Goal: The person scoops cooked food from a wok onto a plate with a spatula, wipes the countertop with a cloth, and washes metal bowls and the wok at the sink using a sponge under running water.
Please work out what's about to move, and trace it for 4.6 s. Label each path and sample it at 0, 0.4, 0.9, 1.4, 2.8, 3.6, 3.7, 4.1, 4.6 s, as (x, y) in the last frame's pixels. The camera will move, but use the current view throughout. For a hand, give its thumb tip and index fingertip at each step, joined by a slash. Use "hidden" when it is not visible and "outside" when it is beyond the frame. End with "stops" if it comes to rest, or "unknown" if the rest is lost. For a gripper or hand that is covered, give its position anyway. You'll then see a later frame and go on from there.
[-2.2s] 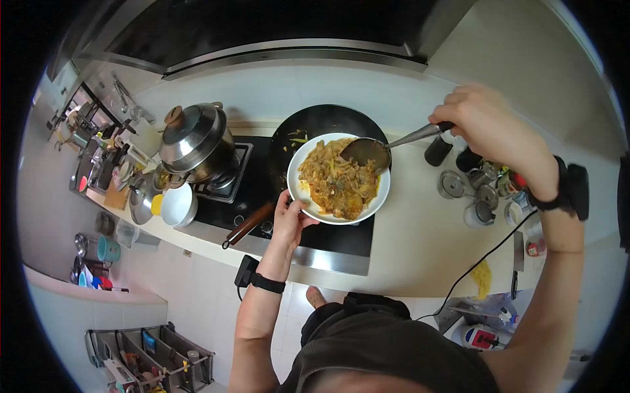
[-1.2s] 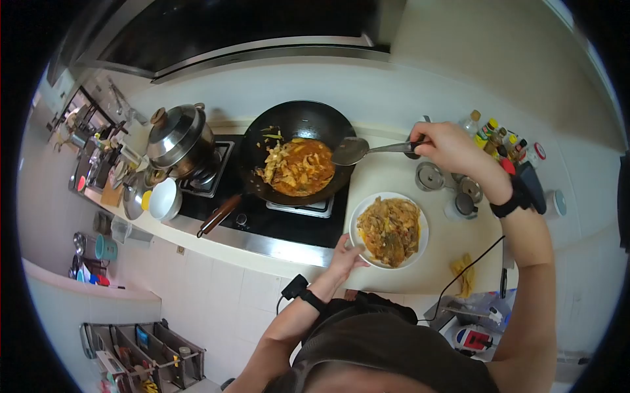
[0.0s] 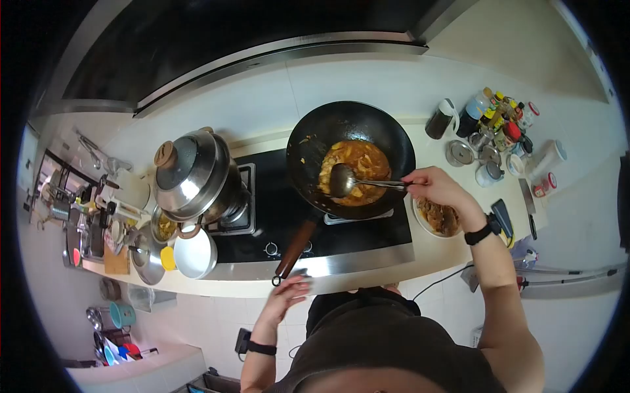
metal spatula: (370, 183) (344, 147) (361, 180) (377, 193) (366, 173) (445, 220) (456, 224) (476, 240) (485, 243)
black wok with wooden handle: (350, 160) (350, 158) (351, 158) (349, 158) (357, 157) (443, 177) (455, 182) (483, 197) (499, 204)
batch of cooked chicken pieces: (354, 173) (351, 173) (357, 169) (355, 170) (361, 170) (441, 188) (452, 193) (487, 209) (502, 215)
left hand: (298, 285)/(302, 277) (291, 243)/(297, 236) (309, 245)/(313, 259) (307, 251)/(308, 241) (323, 256)/(320, 257) (396, 287)/(392, 279) (407, 290)/(403, 282) (430, 302)/(426, 293) (446, 303)/(442, 296)
right hand: (409, 187)/(404, 183) (373, 160)/(368, 162) (391, 198)/(392, 189) (410, 221)/(409, 210) (386, 196)/(390, 186) (460, 252)/(462, 240) (469, 258)/(472, 246) (486, 267)/(487, 257) (491, 267)/(493, 257)

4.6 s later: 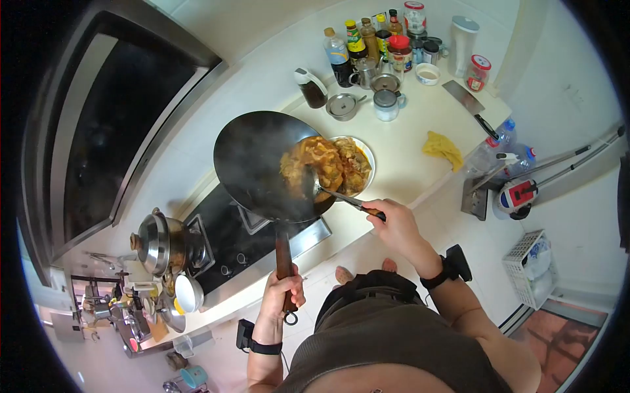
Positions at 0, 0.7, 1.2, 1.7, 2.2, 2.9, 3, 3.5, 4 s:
metal spatula: (341, 196) (361, 185) (330, 152) (346, 153) (343, 143) (358, 149) (362, 151) (341, 139) (354, 149)
black wok with wooden handle: (273, 167) (276, 162) (275, 159) (274, 159) (260, 155) (267, 147) (265, 147) (266, 143) (274, 137)
batch of cooked chicken pieces: (312, 166) (316, 165) (322, 171) (330, 174) (342, 169) stops
left hand: (296, 279)/(295, 272) (296, 276)/(292, 272) (294, 279)/(290, 271) (293, 273)/(288, 267) (283, 267)/(277, 264) (289, 264)/(283, 258) (287, 261)/(281, 255) (288, 270)/(281, 263) (294, 267)/(288, 259)
right hand: (371, 218)/(367, 206) (394, 207)/(392, 194) (355, 164)/(353, 154) (373, 164)/(372, 155) (374, 156)/(372, 147) (391, 149)/(386, 144) (392, 150)/(387, 144) (373, 141)/(366, 135) (391, 148)/(384, 143)

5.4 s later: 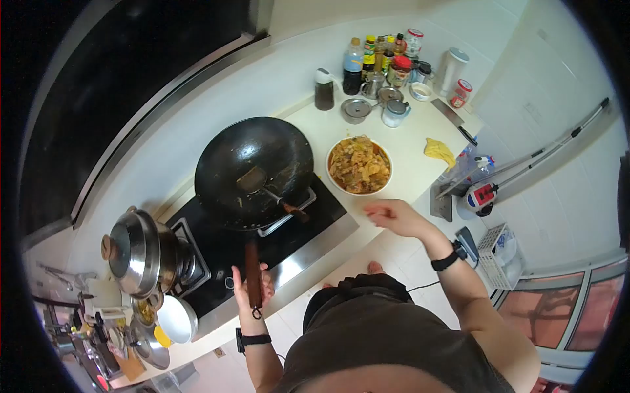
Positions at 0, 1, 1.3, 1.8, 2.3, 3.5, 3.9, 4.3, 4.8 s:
white plate of chicken: (359, 165) (359, 165) (359, 165) (359, 166) (373, 166) (384, 160) stops
batch of cooked chicken pieces: (359, 164) (359, 164) (359, 164) (359, 165) (373, 165) (383, 160) stops
yellow cloth: (439, 151) (401, 142) (418, 150) (422, 136) (422, 136) (327, 124) (327, 141) (325, 176) (381, 202)
left hand: (237, 266)/(265, 266) (362, 222)/(355, 218) (348, 199)/(340, 198) (337, 184)/(343, 189) (361, 185)/(365, 190) (347, 246)/(345, 244) (341, 267)/(339, 263) (339, 250)/(337, 247) (350, 213)/(348, 210)
right hand: (373, 220)/(366, 209) (400, 145)/(394, 136) (422, 154)/(412, 150) (387, 151)/(378, 149) (402, 151)/(391, 147) (340, 119)/(330, 117) (338, 145)/(337, 143) (335, 188)/(334, 186) (402, 215)/(397, 210)

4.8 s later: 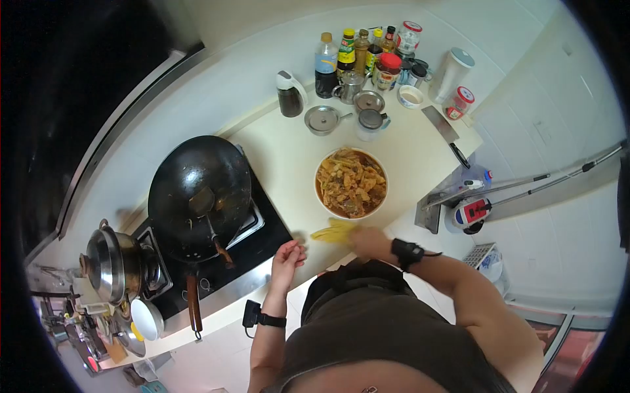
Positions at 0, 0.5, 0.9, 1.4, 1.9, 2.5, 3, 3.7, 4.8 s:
yellow cloth: (338, 233) (401, 151) (409, 201) (309, 323) outside outside outside outside (87, 355)
left hand: (297, 247)/(298, 242) (309, 220)/(310, 216) (333, 239)/(330, 235) (294, 332)/(289, 314) outside outside outside outside/(110, 390) (85, 352)/(86, 351)
right hand: (361, 248)/(356, 242) (414, 153)/(413, 143) (416, 210)/(410, 203) (300, 319)/(290, 318) outside outside outside (105, 378)/(105, 376) (87, 337)/(87, 336)

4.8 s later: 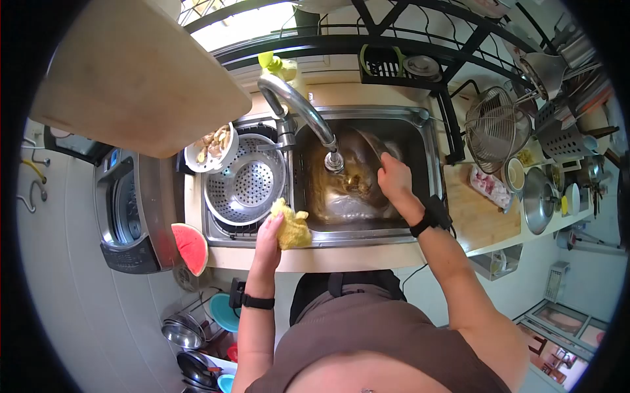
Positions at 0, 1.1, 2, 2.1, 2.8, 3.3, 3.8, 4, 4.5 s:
yellow cloth: (290, 225) (339, 177) (356, 164) (351, 161) (359, 184) (354, 180) (338, 179) (330, 196) (345, 198)
left hand: (281, 214)/(289, 209) (293, 155)/(281, 141) (340, 154)/(337, 158) (335, 154)/(335, 153) (332, 171)/(337, 171) (348, 166)/(346, 156) (332, 179)/(335, 187) (320, 175)/(329, 176) (339, 172)/(345, 175)
right hand: (384, 168)/(387, 166) (341, 167)/(334, 171) (356, 167)/(359, 156) (356, 171)/(360, 162) (357, 164)/(342, 164) (345, 159)/(340, 160) (345, 191)/(346, 177) (332, 197)/(327, 193) (339, 171)/(339, 172)

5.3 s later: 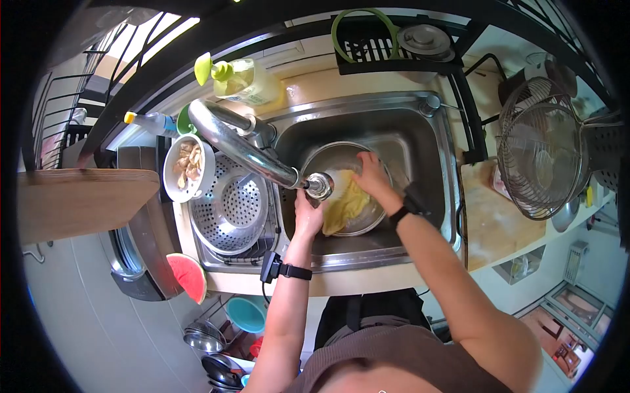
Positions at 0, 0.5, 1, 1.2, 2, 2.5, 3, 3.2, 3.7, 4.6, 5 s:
yellow cloth: (344, 202) (336, 203) (342, 198) (339, 202) (338, 181) (342, 198) (352, 204) (367, 208) hidden hidden (430, 322)
stainless steel bowl: (345, 189) (345, 189) (345, 189) (345, 189) (345, 189) (345, 189) (345, 189) (345, 189) (372, 197) (399, 308) (399, 291)
chrome faucet lever: (243, 177) (243, 177) (243, 177) (243, 177) (243, 177) (243, 177) (243, 177) (243, 177) (258, 175) (237, 157) (237, 157)
left hand: (325, 198)/(312, 182) (324, 186)/(337, 191) (325, 185)/(336, 188) (324, 183)/(337, 187) (327, 173)/(333, 174) (350, 191)/(347, 192) (369, 204)/(367, 208) (370, 211)/(361, 204) (257, 161)/(261, 164) (277, 270)/(276, 266) (285, 285)/(299, 274)
right hand: (352, 179)/(355, 165) (330, 199)/(329, 189) (317, 204)/(321, 198) (340, 181)/(343, 177) (342, 176)/(339, 165) (339, 186)/(324, 176) (331, 197)/(331, 197) (360, 173)/(362, 178) (395, 192)/(403, 190) (448, 296)/(453, 301) (457, 303)/(464, 294)

